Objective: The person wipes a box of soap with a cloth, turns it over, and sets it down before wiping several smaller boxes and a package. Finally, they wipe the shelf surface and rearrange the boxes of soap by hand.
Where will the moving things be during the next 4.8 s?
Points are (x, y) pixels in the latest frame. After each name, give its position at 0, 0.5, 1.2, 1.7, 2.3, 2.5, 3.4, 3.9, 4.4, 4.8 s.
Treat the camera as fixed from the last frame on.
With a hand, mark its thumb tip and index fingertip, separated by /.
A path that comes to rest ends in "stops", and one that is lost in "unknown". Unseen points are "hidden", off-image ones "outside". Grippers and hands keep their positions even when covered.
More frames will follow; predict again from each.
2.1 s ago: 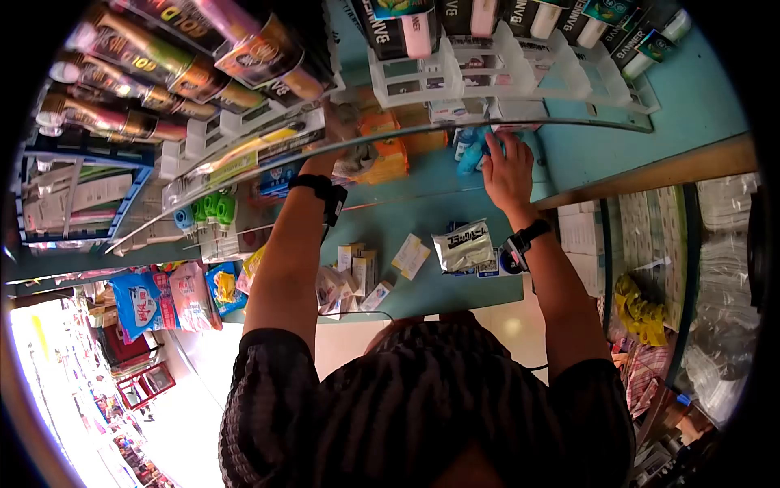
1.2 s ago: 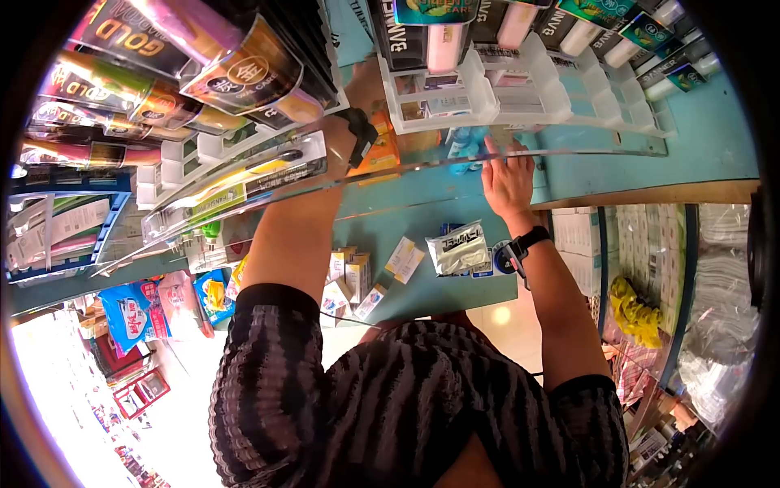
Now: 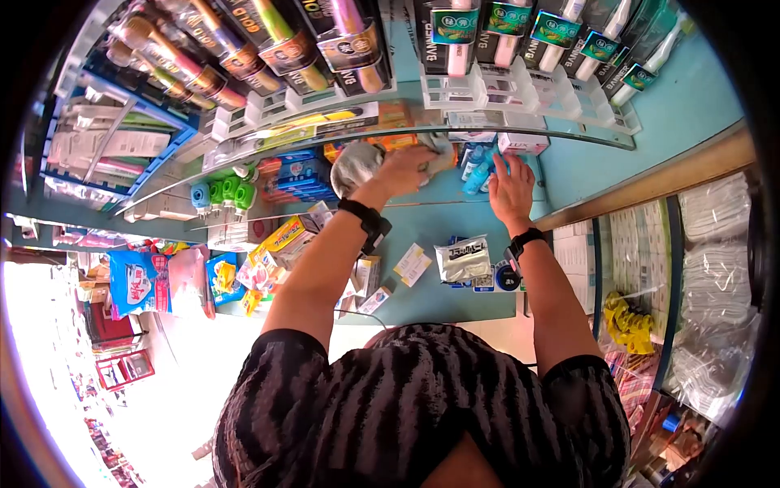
gray cleaning cloth: (366, 163) (365, 203) (443, 264) (477, 301) (493, 301) (493, 301) (419, 344) (436, 360) (404, 334) (421, 330)
white and yellow Safeguard soap box: (414, 266) (414, 266) (414, 265) (414, 264) (414, 263) (424, 283) (399, 308) (393, 321) (388, 289) (389, 310)
left hand: (423, 175)/(436, 154) (421, 227)/(432, 203) (435, 255)/(449, 242) (410, 282)/(400, 269) (416, 285)/(401, 270) (416, 294)/(404, 280) (374, 329)/(381, 293) (355, 320)/(373, 306) (365, 287)/(384, 267) (370, 303)/(394, 282)
right hand: (495, 175)/(497, 156) (495, 176)/(497, 158) (467, 244)/(450, 229) (499, 275)/(473, 280) (512, 275)/(495, 277) (511, 276)/(493, 276) (420, 303)/(410, 278) (436, 320)/(412, 295) (411, 350)/(399, 317) (417, 314)/(406, 283)

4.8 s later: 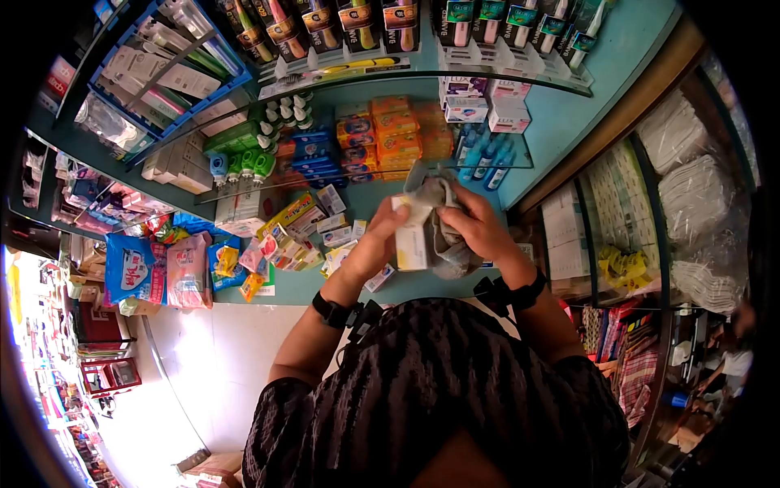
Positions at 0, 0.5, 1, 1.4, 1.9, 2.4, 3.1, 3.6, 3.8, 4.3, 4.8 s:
gray cleaning cloth: (445, 229) (400, 238) (426, 232) (422, 249) (426, 253) (461, 208) (415, 144) (426, 126) (416, 80) (413, 92) (412, 97)
white and yellow Safeguard soap box: (411, 232) (378, 188) (394, 201) (376, 190) (440, 196) (371, 150) (332, 143) stops
left hand: (400, 204)/(418, 195) (346, 168)/(382, 163) (372, 171)/(400, 171) (367, 165)/(379, 162) (435, 203)/(441, 164) (372, 162)/(364, 136) (367, 161)/(360, 149) stops
right hand: (442, 210)/(430, 188) (410, 255)/(390, 220) (427, 192)/(419, 168) (408, 225)/(402, 193) (442, 196)/(426, 190) (472, 163)/(458, 161) (401, 101)/(410, 86) (401, 73)/(406, 62) (408, 34)/(417, 12) (404, 71)/(418, 57) (402, 73)/(405, 74)

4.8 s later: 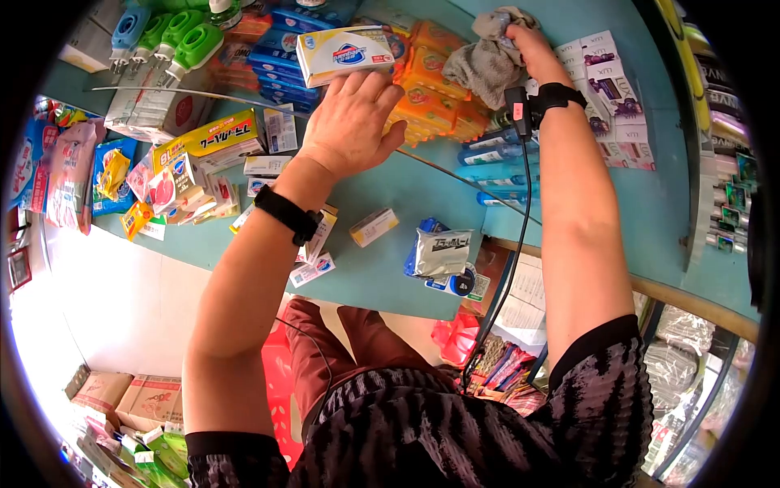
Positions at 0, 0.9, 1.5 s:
right hand: (503, 25)/(501, 26) (516, 12)/(540, 6) (520, 17)/(545, 17)

